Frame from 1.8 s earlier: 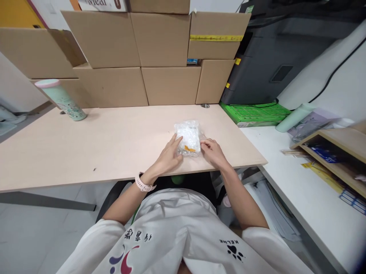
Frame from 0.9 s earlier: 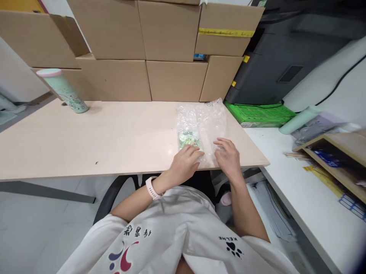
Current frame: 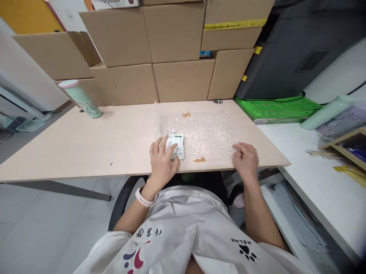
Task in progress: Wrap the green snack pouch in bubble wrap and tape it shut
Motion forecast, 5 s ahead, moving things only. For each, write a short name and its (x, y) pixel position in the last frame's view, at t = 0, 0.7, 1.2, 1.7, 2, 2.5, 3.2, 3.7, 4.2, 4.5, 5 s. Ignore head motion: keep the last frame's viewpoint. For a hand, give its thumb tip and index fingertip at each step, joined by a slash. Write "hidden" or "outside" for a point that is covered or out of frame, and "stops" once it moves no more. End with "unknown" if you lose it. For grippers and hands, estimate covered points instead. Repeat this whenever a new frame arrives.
green and white snack pouch: (176, 146) (183, 147) (160, 148) (159, 150) (168, 147) (178, 145) (186, 141) (208, 147) (210, 147) (209, 138) (215, 141)
clear bubble wrap sheet: (197, 137) (202, 138) (199, 139) (199, 139) (203, 137) (207, 137) (216, 140) (224, 139) (223, 138) (213, 130) (215, 135)
left hand: (176, 156)/(176, 146) (151, 155)/(150, 148) (146, 157)/(144, 148) (148, 156)/(143, 146) (163, 145)/(155, 134) (192, 159)/(198, 153) (171, 143)/(174, 132) (216, 148)/(213, 139) (199, 148)/(193, 141) (209, 152)/(202, 135) (240, 158)/(228, 138)
right hand: (237, 152)/(231, 146) (188, 145)/(187, 138) (167, 146)/(167, 144) (164, 159)/(156, 158) (177, 150)/(168, 144) (196, 147)/(190, 146) (193, 156)/(190, 163) (214, 169)/(210, 171) (221, 158)/(214, 154) (211, 155)/(204, 147) (244, 154)/(239, 155)

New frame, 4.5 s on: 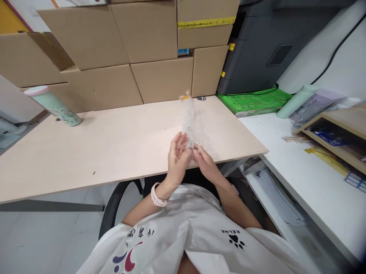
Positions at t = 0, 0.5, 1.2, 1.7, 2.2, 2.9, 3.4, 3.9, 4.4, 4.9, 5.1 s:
green and white snack pouch: (190, 135) (198, 138) (198, 136) (192, 150) (196, 150) (191, 141) (184, 135) (182, 135) (184, 134) (167, 134) (159, 140)
clear bubble wrap sheet: (193, 128) (198, 132) (194, 131) (189, 142) (198, 123) (190, 143) (184, 135) (182, 135) (184, 135) (174, 124) (163, 127)
left hand: (190, 149)/(183, 134) (221, 152)/(210, 134) (206, 159)/(204, 149) (194, 145)/(192, 142) (190, 147)/(180, 123) (163, 118)/(184, 123) (180, 135)/(172, 119) (184, 144)/(182, 128) (191, 158)/(188, 138) (166, 131)/(171, 129) (160, 142)/(156, 134)
right hand: (193, 152)/(187, 145) (225, 148)/(222, 148) (211, 142)/(210, 138) (204, 158)/(205, 152) (200, 161)/(197, 154) (198, 147)/(197, 143) (185, 138)/(183, 123) (182, 142)/(177, 130) (196, 140)/(193, 139) (170, 133)/(170, 123) (168, 138)/(161, 132)

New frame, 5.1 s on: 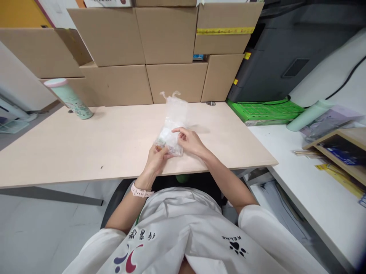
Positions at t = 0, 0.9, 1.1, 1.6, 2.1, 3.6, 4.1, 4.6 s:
green and white snack pouch: (169, 140) (164, 143) (155, 144) (155, 144) (175, 143) (145, 153) (145, 148) (167, 150)
clear bubble wrap sheet: (173, 128) (184, 133) (181, 141) (197, 142) (196, 140) (190, 140) (190, 140) (200, 140)
left hand: (170, 142)/(165, 134) (155, 148)/(153, 140) (138, 153)/(117, 144) (154, 154)/(149, 143) (150, 161)/(150, 153) (138, 156)/(129, 145) (143, 153)/(141, 143) (183, 157)/(192, 149)
right hand: (177, 139)/(171, 132) (214, 146)/(204, 142) (227, 155)/(219, 151) (251, 150)/(245, 142) (182, 138)/(180, 131) (157, 152)/(151, 153) (166, 159)/(161, 156) (196, 150)/(193, 151)

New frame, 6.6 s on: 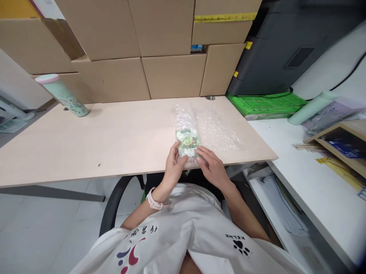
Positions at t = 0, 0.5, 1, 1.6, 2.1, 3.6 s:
green and white snack pouch: (188, 143) (184, 141) (184, 137) (184, 139) (188, 161) (201, 146)
clear bubble wrap sheet: (201, 132) (180, 133) (178, 132) (181, 132) (188, 151) (201, 146)
left hand: (187, 155)/(182, 141) (192, 160)/(192, 143) (190, 159)/(196, 143) (191, 166)/(198, 154) (182, 168)/(170, 147) (190, 141)/(193, 124)
right hand: (198, 159)/(193, 150) (189, 146)/(184, 141) (190, 143)/(194, 153) (196, 150)/(199, 139) (202, 172)/(203, 163) (204, 151)/(202, 147)

